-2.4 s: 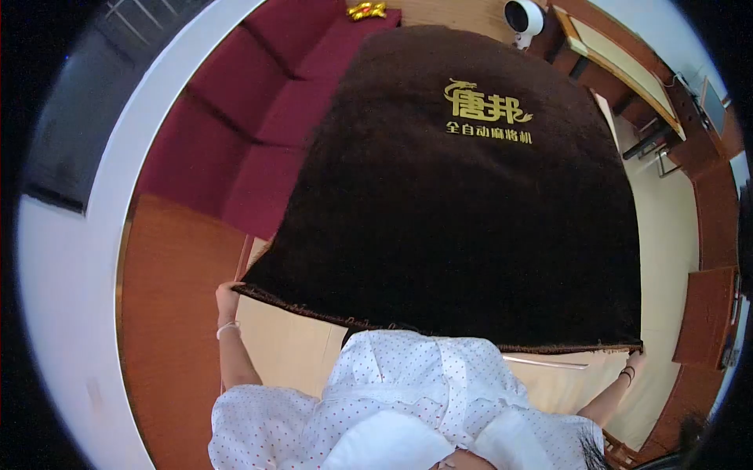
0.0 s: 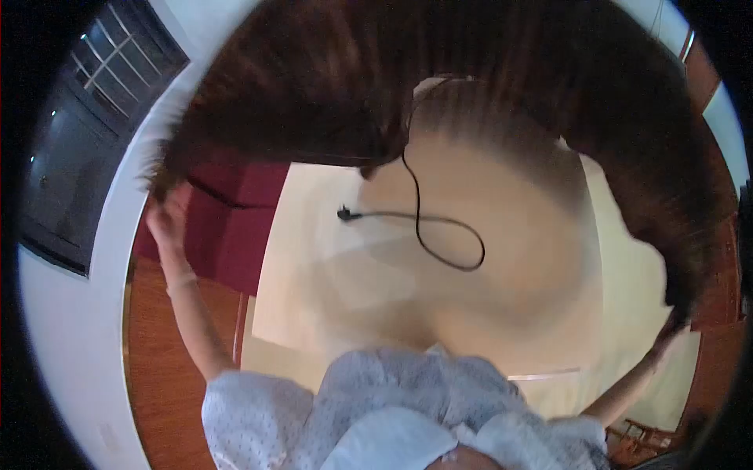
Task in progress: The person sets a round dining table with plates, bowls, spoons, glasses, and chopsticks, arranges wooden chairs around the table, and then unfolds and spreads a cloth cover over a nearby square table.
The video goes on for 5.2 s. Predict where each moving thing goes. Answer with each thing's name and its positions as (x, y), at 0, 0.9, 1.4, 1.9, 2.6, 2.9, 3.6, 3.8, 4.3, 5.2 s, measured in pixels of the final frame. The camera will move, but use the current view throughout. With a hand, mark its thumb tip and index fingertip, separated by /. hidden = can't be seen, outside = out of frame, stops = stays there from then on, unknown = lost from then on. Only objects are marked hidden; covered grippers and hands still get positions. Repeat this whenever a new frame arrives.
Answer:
dark brown cloth table cover with gold lettering: (459, 41) (467, 188) (469, 174) (473, 180) (476, 166) (476, 166) (476, 166) (476, 166) (476, 166) (534, 103)
left hand: (156, 203)/(160, 176) (220, 308)/(223, 292) (255, 286)/(253, 283) (265, 254)/(262, 257) (349, 279)/(331, 269) (490, 288)/(464, 279) (602, 222)/(591, 211) (622, 206)/(612, 197) (620, 186)/(611, 188) (573, 88)/(568, 88)
right hand: (680, 307)/(679, 300) (653, 329)/(649, 325) (636, 329)/(642, 319) (575, 293)/(593, 282) (596, 336)/(613, 319) (641, 323)/(654, 307) (663, 355)/(663, 350) (681, 321)/(679, 325) (624, 117)/(622, 120) (567, 36)/(571, 40)

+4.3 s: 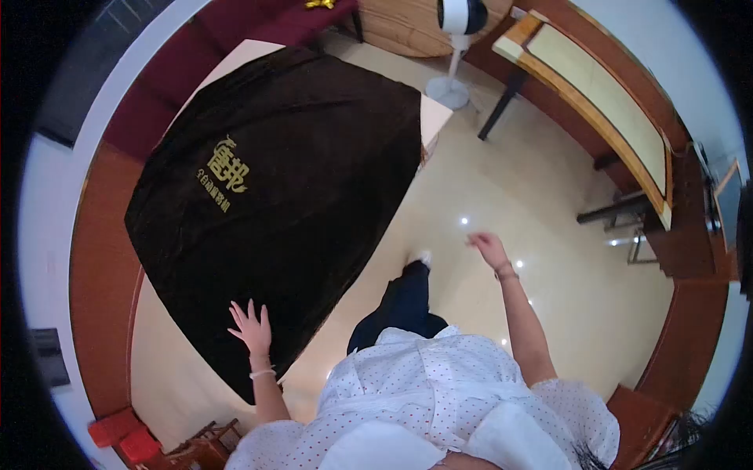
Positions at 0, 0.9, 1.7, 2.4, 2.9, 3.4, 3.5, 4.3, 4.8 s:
dark brown cloth table cover with gold lettering: (253, 188) (271, 165) (278, 163) (277, 111) (256, 140) (253, 138) (251, 136) (243, 109) (236, 88)
left hand: (264, 311)/(248, 302) (353, 158)/(331, 157) (413, 125)/(394, 139) (402, 110)/(384, 123) (366, 81)/(353, 92) (317, 76)/(314, 87) (312, 70)/(308, 81) (284, 47)/(289, 50) (285, 44)/(284, 49)
right hand: (472, 237)/(470, 238) (487, 70)/(491, 77) (394, 61)/(392, 69) (341, 54)/(341, 59) (275, 51)/(276, 53) (242, 59)/(243, 62) (236, 57)/(236, 63) (248, 60)/(248, 70) (235, 37)/(236, 37)

